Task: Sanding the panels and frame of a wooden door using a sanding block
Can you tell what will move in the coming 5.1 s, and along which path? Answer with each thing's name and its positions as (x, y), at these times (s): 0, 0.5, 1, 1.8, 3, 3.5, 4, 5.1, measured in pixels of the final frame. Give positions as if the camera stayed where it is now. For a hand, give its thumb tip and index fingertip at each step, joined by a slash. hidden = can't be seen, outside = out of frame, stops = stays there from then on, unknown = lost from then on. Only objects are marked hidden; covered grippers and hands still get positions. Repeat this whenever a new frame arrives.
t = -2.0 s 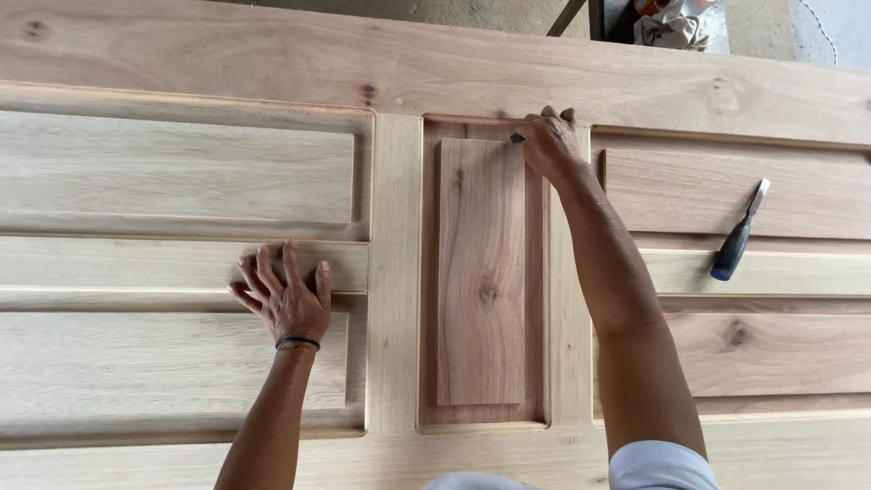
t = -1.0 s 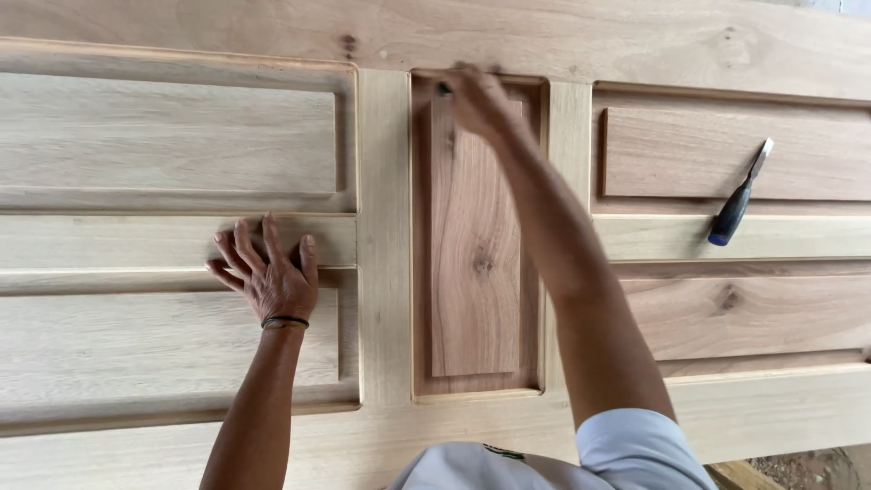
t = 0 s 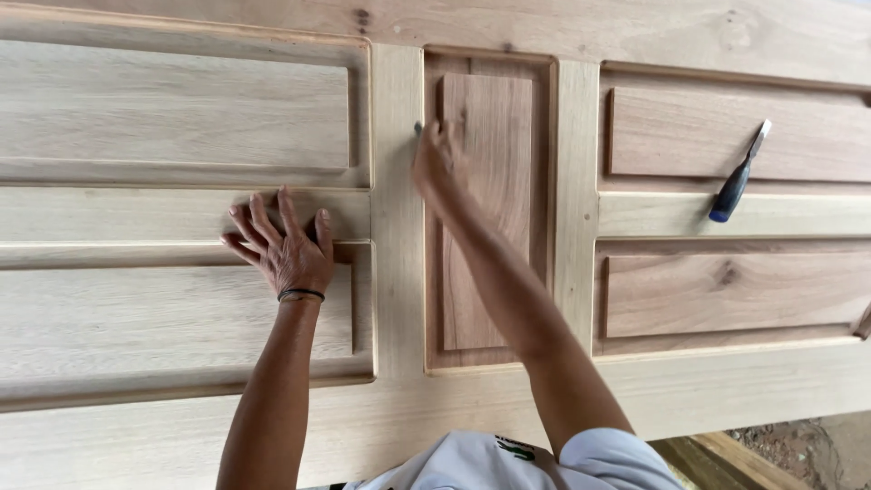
small dark sanding block: (421, 131) (430, 121) (427, 104) (431, 237) (518, 362) (520, 365) (532, 331) (544, 297)
left hand: (321, 210)/(281, 188) (321, 209)/(283, 184) (319, 210)/(281, 186) (322, 208)/(281, 184) (367, 317)/(329, 281) (398, 366)/(370, 344) (481, 335)/(452, 313) (500, 234)/(463, 204)
right hand: (422, 146)/(429, 127) (435, 124)/(429, 127) (448, 111)/(429, 107) (432, 238)/(433, 229) (523, 359)/(509, 357) (524, 359)/(518, 363) (532, 341)/(536, 342) (552, 284)/(549, 295)

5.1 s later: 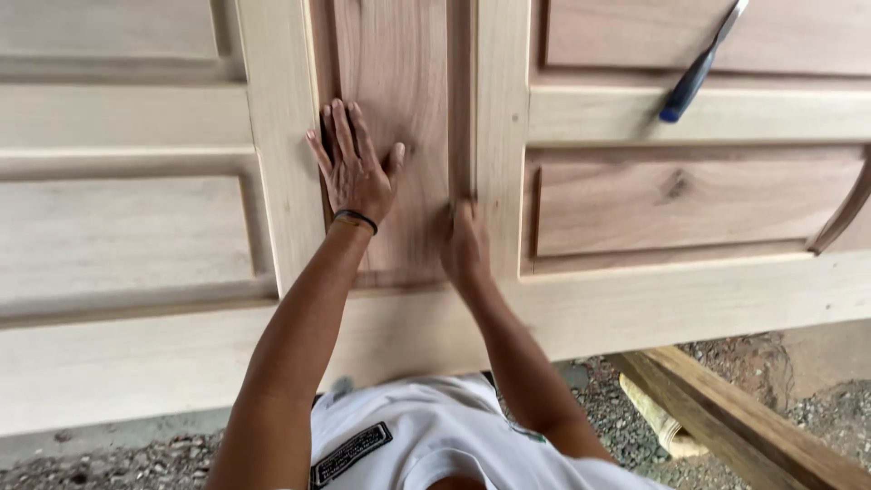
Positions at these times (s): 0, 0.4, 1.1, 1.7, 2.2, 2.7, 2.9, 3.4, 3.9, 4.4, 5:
small dark sanding block: (452, 215) outside (448, 274) (324, 229) outside (278, 43) outside outside outside (159, 91) (260, 54)
left hand: (400, 143)/(352, 106) (402, 120)/(353, 77) (384, 210)/(351, 172) (205, 230)/(163, 195) (179, 174)/(122, 127) (173, 162)/(112, 112) (175, 161)/(118, 112) (170, 163)/(110, 116) (168, 167)/(110, 120) outside outside
right hand: (461, 200)/(456, 213) outside (443, 262)/(448, 266) (326, 230)/(325, 227) outside (277, 68)/(259, 23) outside outside outside (181, 114)/(145, 91) (242, 47)/(266, 43)

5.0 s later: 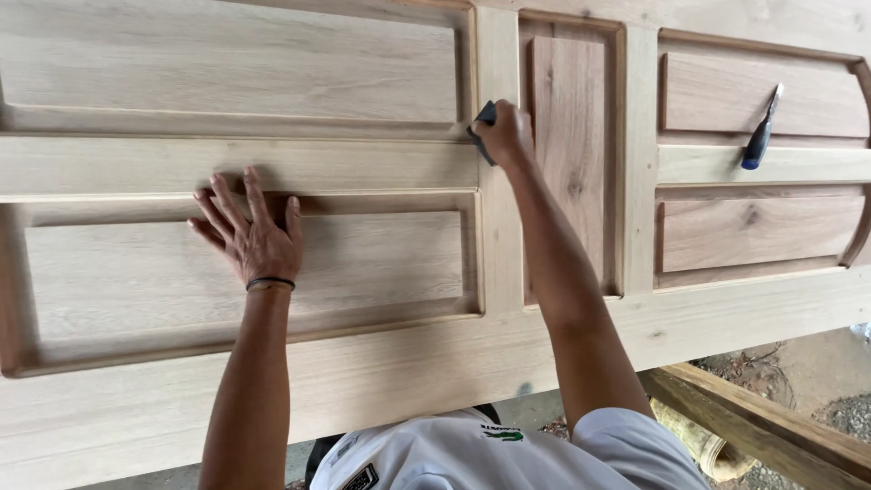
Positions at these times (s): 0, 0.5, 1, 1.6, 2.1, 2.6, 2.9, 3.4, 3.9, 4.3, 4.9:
small dark sanding block: (485, 128) (467, 83) (467, 117) (466, 107) (468, 86) (470, 128) (461, 121) (449, 125) (295, 126) (388, 120) (37, 103)
left hand: (293, 201)/(247, 170) (295, 194)/(250, 164) (289, 196)/(245, 168) (288, 192)/(246, 163) (286, 193)/(241, 164) (288, 194)/(242, 165) (288, 192)/(244, 164) (287, 196)/(242, 164) (293, 199)/(247, 166) (61, 228)/outside (41, 226)/outside
right hand: (473, 123)/(489, 120) (464, 78)/(471, 80) (474, 118)/(470, 113) (479, 108)/(469, 96) (465, 76)/(466, 75) (463, 122)/(466, 119) (455, 126)/(459, 121) (454, 123)/(448, 123) (314, 121)/(306, 120) (390, 124)/(385, 118) (50, 105)/(39, 96)

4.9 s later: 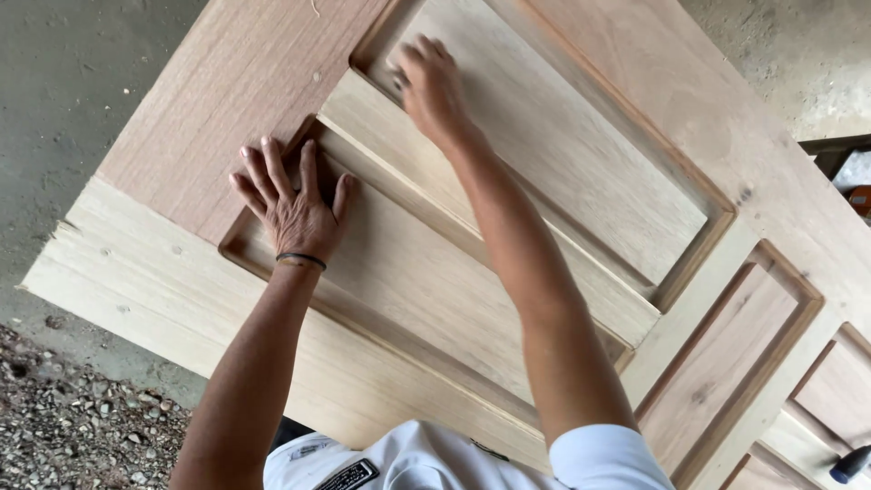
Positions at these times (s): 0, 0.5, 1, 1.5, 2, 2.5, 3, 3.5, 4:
small dark sanding block: (401, 78) (491, 168) (495, 165) (594, 239) (615, 259) (379, 66) (615, 253) (604, 290) (594, 250)
left hand: (349, 177)/(308, 145) (351, 188)/(309, 155) (358, 174)/(311, 142) (371, 174)/(332, 148) (369, 177)/(323, 147) (350, 175)/(312, 145) (364, 177)/(317, 145) (611, 277)/(608, 270) (597, 255)/(600, 247)
right hand: (406, 83)/(409, 76) (485, 161)/(490, 169) (489, 163)/(492, 151) (599, 247)/(595, 238) (627, 261)/(617, 252) (391, 75)/(387, 57) (623, 258)/(614, 246) (611, 315)/(638, 303) (617, 406)/(652, 406)

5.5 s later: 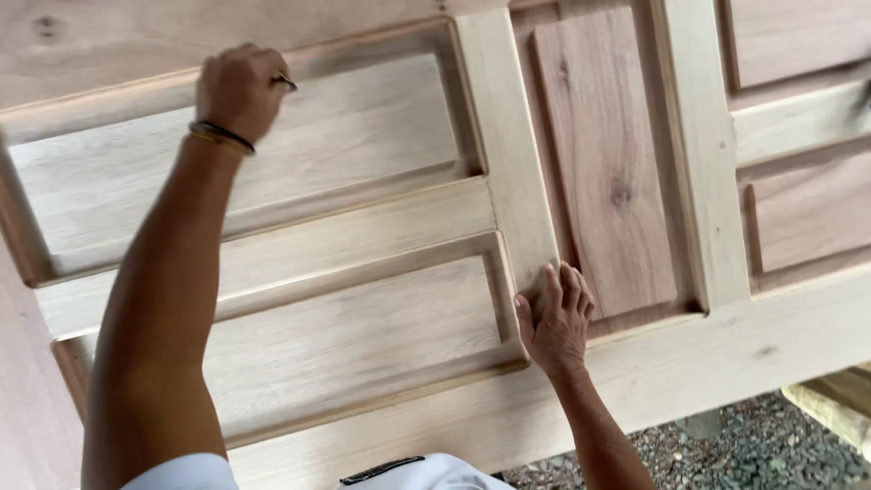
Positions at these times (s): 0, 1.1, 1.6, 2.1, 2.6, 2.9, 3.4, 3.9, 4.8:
small dark sanding block: (282, 82) (345, 47) (307, 50) (357, 52) (309, 60) (319, 63) (247, 83) (367, 51) (44, 123)
left hand: (293, 88)/(289, 82) (344, 47)/(339, 43) (327, 58)/(319, 41) (381, 68)/(374, 41) (327, 80)/(313, 53) (338, 74)/(320, 52) (254, 69)/(242, 66) (366, 44)/(373, 33) (54, 126)/(20, 110)

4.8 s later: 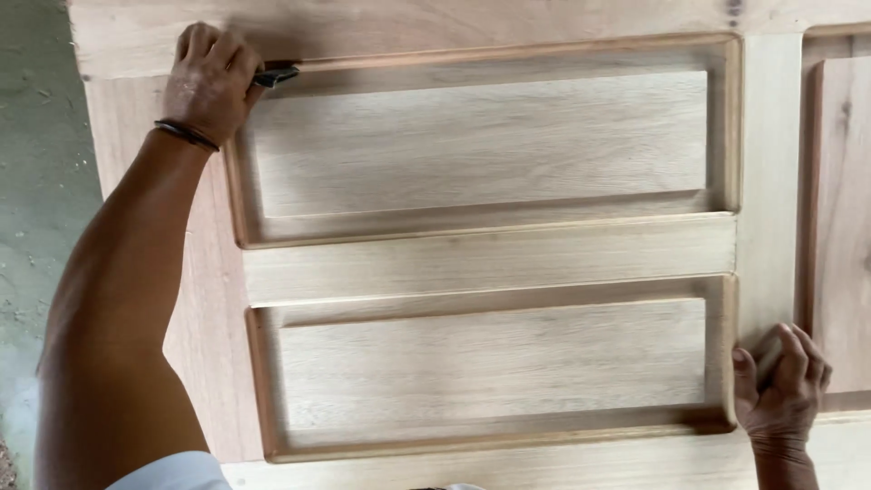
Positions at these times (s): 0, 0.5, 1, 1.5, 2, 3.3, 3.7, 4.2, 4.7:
small dark sanding block: (274, 76) (359, 76) (574, 68) (271, 65) (250, 164) (264, 206) (257, 110) (252, 141) (248, 141)
left hand: (279, 80)/(260, 58) (366, 74)/(359, 70) (567, 65)/(570, 59) (271, 64)/(263, 57) (242, 153)/(241, 147) (179, 296)/(144, 274) (190, 295)/(157, 261) (177, 292)/(134, 265) (179, 289)/(137, 260)
right hand: (738, 350)/(782, 327) (732, 349)/(776, 326) (734, 352)/(777, 329) (736, 349)/(780, 326) (732, 352)/(778, 331) (266, 207)/(277, 202) (256, 109)/(260, 106) (261, 143)/(244, 126) (269, 151)/(250, 137)

